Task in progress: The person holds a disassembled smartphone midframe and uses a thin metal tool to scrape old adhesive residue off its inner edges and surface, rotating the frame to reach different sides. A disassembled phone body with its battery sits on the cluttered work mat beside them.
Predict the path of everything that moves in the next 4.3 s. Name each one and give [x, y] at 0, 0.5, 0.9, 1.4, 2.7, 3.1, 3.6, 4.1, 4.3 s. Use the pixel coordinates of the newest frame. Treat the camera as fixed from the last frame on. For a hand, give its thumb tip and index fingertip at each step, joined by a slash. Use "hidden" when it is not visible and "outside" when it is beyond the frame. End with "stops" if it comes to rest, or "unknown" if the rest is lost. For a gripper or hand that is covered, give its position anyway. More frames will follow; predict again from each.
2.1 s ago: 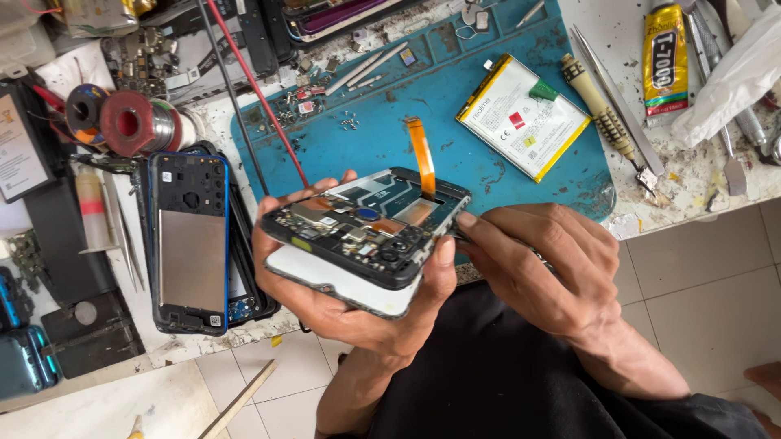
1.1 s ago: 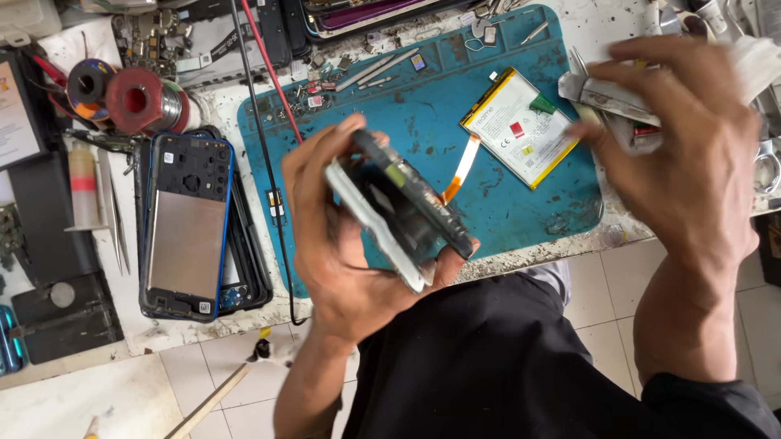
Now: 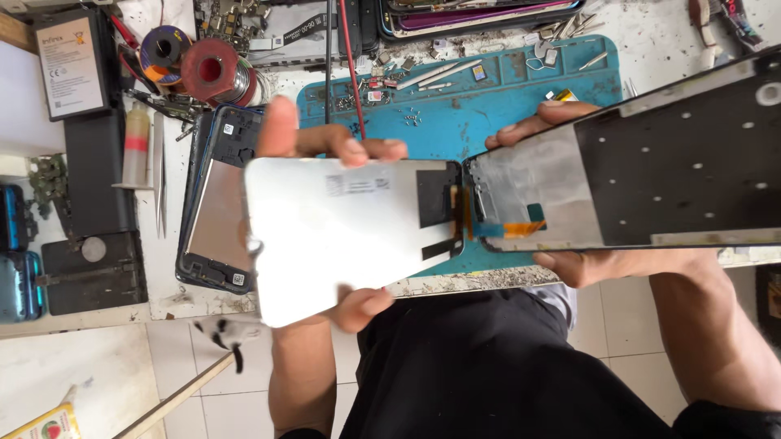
black and silver phone midframe: [635, 171] [631, 181] [623, 133] [543, 152] [542, 216] [508, 221] [492, 213] stops
phone display panel with orange flex cable: [354, 234] [327, 234] [320, 212] [303, 206] [325, 233] [345, 207] [440, 206] [486, 208] [326, 48]
left hand: [365, 280]/[289, 96] [312, 309]/[235, 104] [231, 297]/[303, 106] [166, 248]/[321, 107] [163, 219]/[352, 119] [213, 201]/[351, 109] [473, 267]/[402, 130] [518, 239]/[520, 193] [329, 66]/[316, 48]
right hand: [531, 261]/[543, 112] [562, 264]/[574, 115] [647, 243]/[539, 124] [620, 183]/[526, 182] [528, 238]/[493, 167] [519, 239]/[503, 176] [489, 245]/[501, 221] [535, 216]/[558, 163] [601, 200]/[641, 160]

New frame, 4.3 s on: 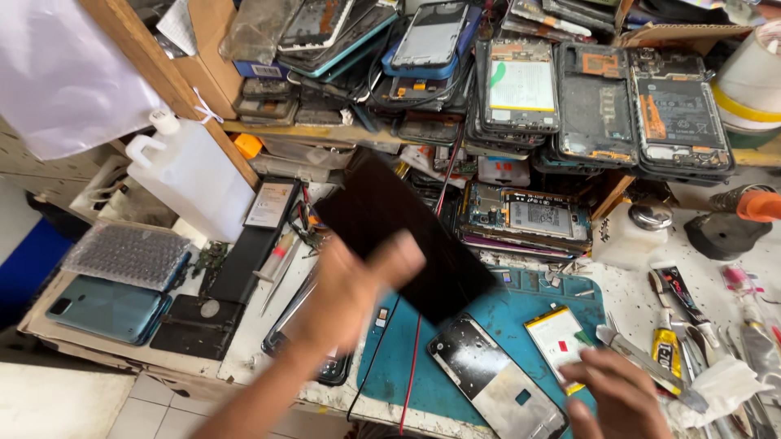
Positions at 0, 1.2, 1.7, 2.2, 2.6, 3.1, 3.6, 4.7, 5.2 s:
black and silver phone midframe: [495, 380] [495, 380] [495, 380] [495, 380] [495, 380] [517, 367] [537, 382] [435, 366] [437, 375]
right hand: [569, 393]/[594, 365] outside outside [595, 438]/outside [492, 413]/[534, 358] [488, 393]/[548, 353] [504, 416]/[591, 391] [506, 415]/[515, 386] [547, 369]/[571, 345]

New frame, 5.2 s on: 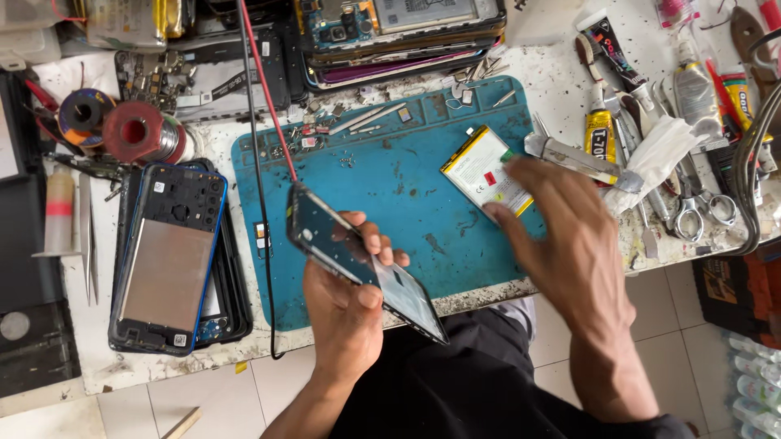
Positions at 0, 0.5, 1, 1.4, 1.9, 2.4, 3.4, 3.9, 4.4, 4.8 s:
black and silver phone midframe: [366, 265] [411, 256] [422, 229] [408, 231] stops
white phone battery with yellow edges: [486, 174] [497, 184] [573, 205] [512, 296] [503, 310] [482, 235] [440, 214] [253, 267] [163, 262] [168, 263]
left hand: [372, 295]/[359, 216] [442, 316]/[396, 205] [470, 275]/[423, 188] [481, 306]/[490, 273] [460, 308]/[481, 298] [453, 290]/[422, 199] [406, 288]/[378, 199] [327, 305]/[200, 224] [201, 285]/[153, 253] [205, 286]/[155, 255]
right hand: [485, 219]/[507, 182] [499, 198]/[516, 156] [648, 212]/[589, 183] [539, 295]/[523, 267] [526, 293]/[533, 282] [506, 252]/[507, 234] [470, 241]/[472, 216] [399, 299]/[406, 249] [558, 203]/[558, 192] [541, 208]/[541, 199]

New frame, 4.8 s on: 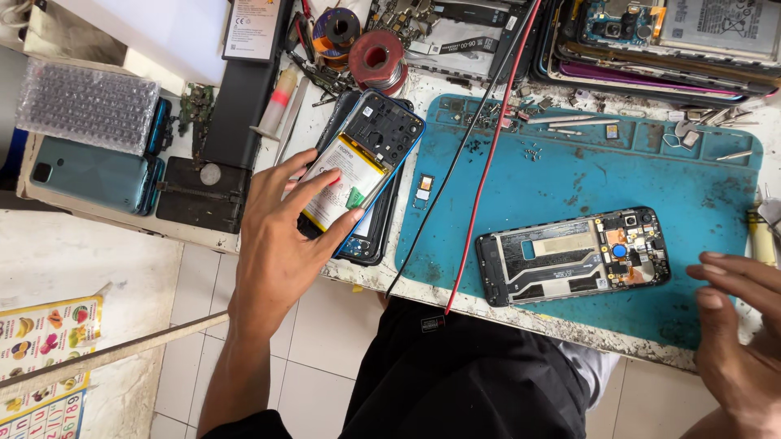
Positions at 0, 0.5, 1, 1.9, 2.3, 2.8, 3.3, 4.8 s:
black and silver phone midframe: [572, 255] [549, 271] [559, 270] [553, 283] [471, 293] [474, 291] [494, 307] [501, 352]
white phone battery with yellow edges: [340, 185] [336, 195] [323, 201] stops
thin pointed metal tool: hidden hidden hidden outside outside outside [706, 370] [688, 385]
left hand: [356, 218]/[334, 175] [351, 240]/[323, 185] [547, 329]/[555, 260] [648, 396]/[573, 197] [526, 367]/[478, 223] [513, 353]/[470, 237] [524, 382]/[479, 234] [522, 408]/[503, 339]
right hand: [707, 296]/[711, 287] [579, 334]/[627, 223] [679, 307]/[698, 277] outside [735, 276]/outside outside [742, 403]/[699, 366] [632, 335]/[657, 345]

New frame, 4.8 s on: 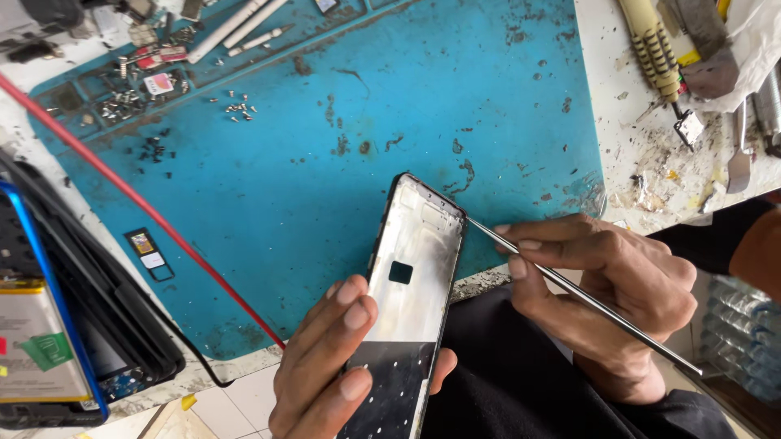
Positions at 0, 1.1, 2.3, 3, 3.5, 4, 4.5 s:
black and silver phone midframe: [400, 317] [358, 302] [354, 308] [352, 304] [349, 306] stops
thin pointed metal tool: [581, 295] [579, 271] [530, 234] [567, 271] [580, 275] [570, 272] [568, 283]
left hand: [443, 372]/[358, 369] [437, 350]/[326, 261] [442, 351]/[308, 289] [439, 352]/[306, 284] [432, 350]/[302, 283] [429, 352]/[303, 283] [423, 352]/[303, 285]
right hand: [510, 239]/[537, 241] [492, 229]/[532, 242] [459, 218]/[486, 219] [455, 201]/[479, 210] [481, 224]/[497, 231] [487, 229]/[501, 233] [464, 228]/[476, 221]

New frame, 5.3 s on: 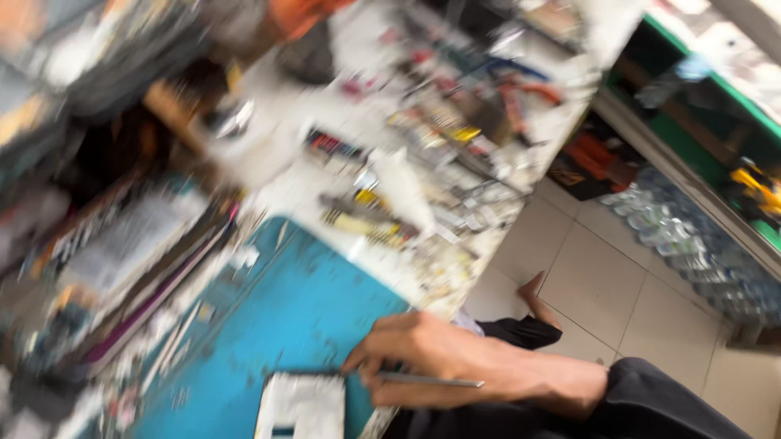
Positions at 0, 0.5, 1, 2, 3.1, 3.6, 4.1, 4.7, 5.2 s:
thin pointed metal tool: [427, 380] [393, 356] [359, 333] [483, 258] [456, 396] [466, 398] [452, 402] [438, 394] [419, 376]
right hand: [379, 399]/[365, 375] [366, 359]/[386, 349] [376, 384]/[359, 361] [474, 280]/[464, 273] [420, 403]/[417, 386] [425, 400]/[425, 388] [412, 413]/[420, 395] [380, 396]/[389, 384] [385, 384]/[388, 373]

